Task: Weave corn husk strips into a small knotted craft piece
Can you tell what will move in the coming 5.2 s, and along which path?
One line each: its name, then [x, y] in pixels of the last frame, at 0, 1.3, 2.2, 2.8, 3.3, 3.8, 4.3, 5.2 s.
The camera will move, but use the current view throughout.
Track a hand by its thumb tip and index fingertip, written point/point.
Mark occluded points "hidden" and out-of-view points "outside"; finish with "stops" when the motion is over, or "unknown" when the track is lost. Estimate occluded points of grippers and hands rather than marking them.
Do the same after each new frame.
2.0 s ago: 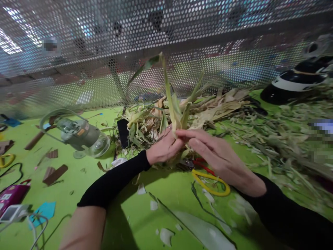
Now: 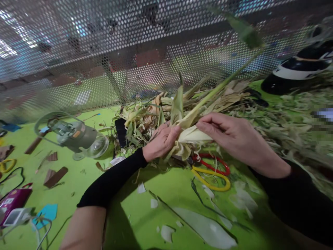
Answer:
pale corn husk bundle: [187, 135] [174, 124] [184, 134] [180, 133] [180, 135] [185, 128] [189, 129] [182, 133]
left hand: [181, 125]/[178, 141] [179, 118]/[182, 129] [185, 132]/[181, 123] [181, 124]/[172, 122] [186, 131]/[178, 125] [187, 126]/[175, 127] [194, 140]/[183, 128] [185, 127]/[174, 126]
right hand: [195, 123]/[199, 130] [178, 137]/[182, 133] [183, 131]/[185, 132] [186, 120]/[191, 122] [184, 122]/[187, 126] [185, 121]/[191, 123] [188, 124]/[192, 122] [185, 127]/[184, 128]

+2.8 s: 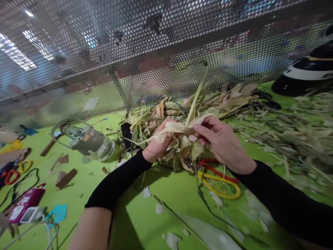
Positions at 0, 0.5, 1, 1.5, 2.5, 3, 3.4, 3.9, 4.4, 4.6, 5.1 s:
pale corn husk bundle: [184, 138] [184, 140] [189, 133] [193, 133] [186, 137] [185, 141] [187, 139] [187, 138] [190, 136] [187, 136] [188, 133]
left hand: [184, 129]/[176, 126] [189, 135]/[182, 129] [190, 131]/[179, 132] [199, 144]/[187, 133] [189, 131]/[178, 131] [185, 124]/[179, 132] [182, 124]/[179, 130] [183, 127]/[178, 128] [189, 136]/[183, 133] [184, 131]/[181, 133] [179, 125]/[175, 130]
right hand: [189, 125]/[195, 127] [188, 127]/[191, 130] [188, 125]/[195, 127] [191, 129]/[196, 127] [189, 132]/[189, 133] [181, 136]/[190, 144] [184, 130]/[191, 139] [189, 126]/[196, 136] [188, 125]/[193, 130] [189, 124]/[191, 128] [192, 119]/[201, 125]

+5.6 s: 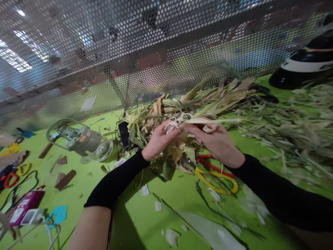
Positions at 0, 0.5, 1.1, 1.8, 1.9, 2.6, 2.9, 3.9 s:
pale corn husk bundle: [182, 132] [181, 133] [181, 135] [180, 140] [181, 142] [191, 133] [191, 125] [174, 123]
left hand: [185, 127]/[178, 128] [178, 122]/[171, 128] [173, 120]/[165, 128] [169, 118]/[160, 133] [164, 115]/[156, 134] [187, 139]/[179, 120] [189, 134]/[184, 130] [156, 100]/[161, 112]
right hand: [182, 127]/[186, 128] [191, 115]/[197, 122] [205, 102]/[197, 114] [181, 128]/[182, 131] [182, 126]/[182, 128] [202, 106]/[201, 114] [197, 116]/[203, 99] [180, 116]/[181, 127]

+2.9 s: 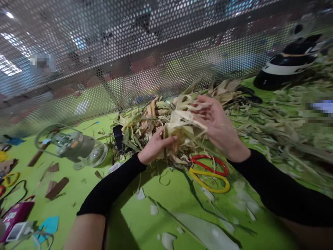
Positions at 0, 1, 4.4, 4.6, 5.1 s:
pale corn husk bundle: [182, 126] [160, 129] hidden [180, 138] [172, 155]
left hand: [181, 135]/[176, 131] [148, 103]/[152, 114] [285, 162]/[268, 188] [159, 100]/[172, 113] [161, 125]/[168, 128]
right hand: [187, 117]/[192, 101] [171, 118]/[173, 128] unknown

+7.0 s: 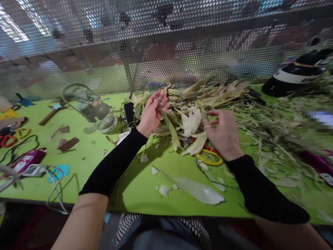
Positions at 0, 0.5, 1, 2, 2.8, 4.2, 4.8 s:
corn husk leaf with long green tip: [198, 144] [196, 143] [198, 142] [200, 140] [192, 134] [181, 134] [189, 127]
narrow green husk strip: [171, 130] [164, 127] [164, 127] hidden hidden hidden hidden
left hand: [157, 98]/[160, 91] [151, 92]/[150, 80] [202, 133]/[201, 140] [206, 131]/[194, 129] [182, 123]/[186, 121] [186, 125]/[182, 124] [186, 132]/[181, 134]
right hand: [202, 119]/[203, 115] [210, 115]/[211, 120] [209, 121]/[208, 127] [197, 127]/[206, 135] [192, 127]/[192, 132] [179, 136]/[188, 139] [184, 130]/[191, 131]

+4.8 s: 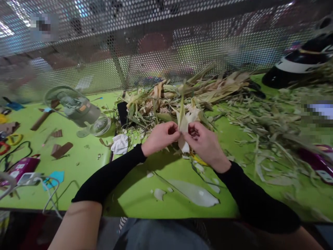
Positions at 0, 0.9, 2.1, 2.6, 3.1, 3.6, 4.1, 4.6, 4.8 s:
left hand: [180, 133]/[176, 135] [183, 129]/[177, 131] [180, 130]/[176, 136] [184, 134]/[178, 134] [179, 135]/[177, 135] [179, 132]/[177, 131] [179, 130]/[174, 131] [174, 127]/[171, 128] [166, 116]/[162, 118]

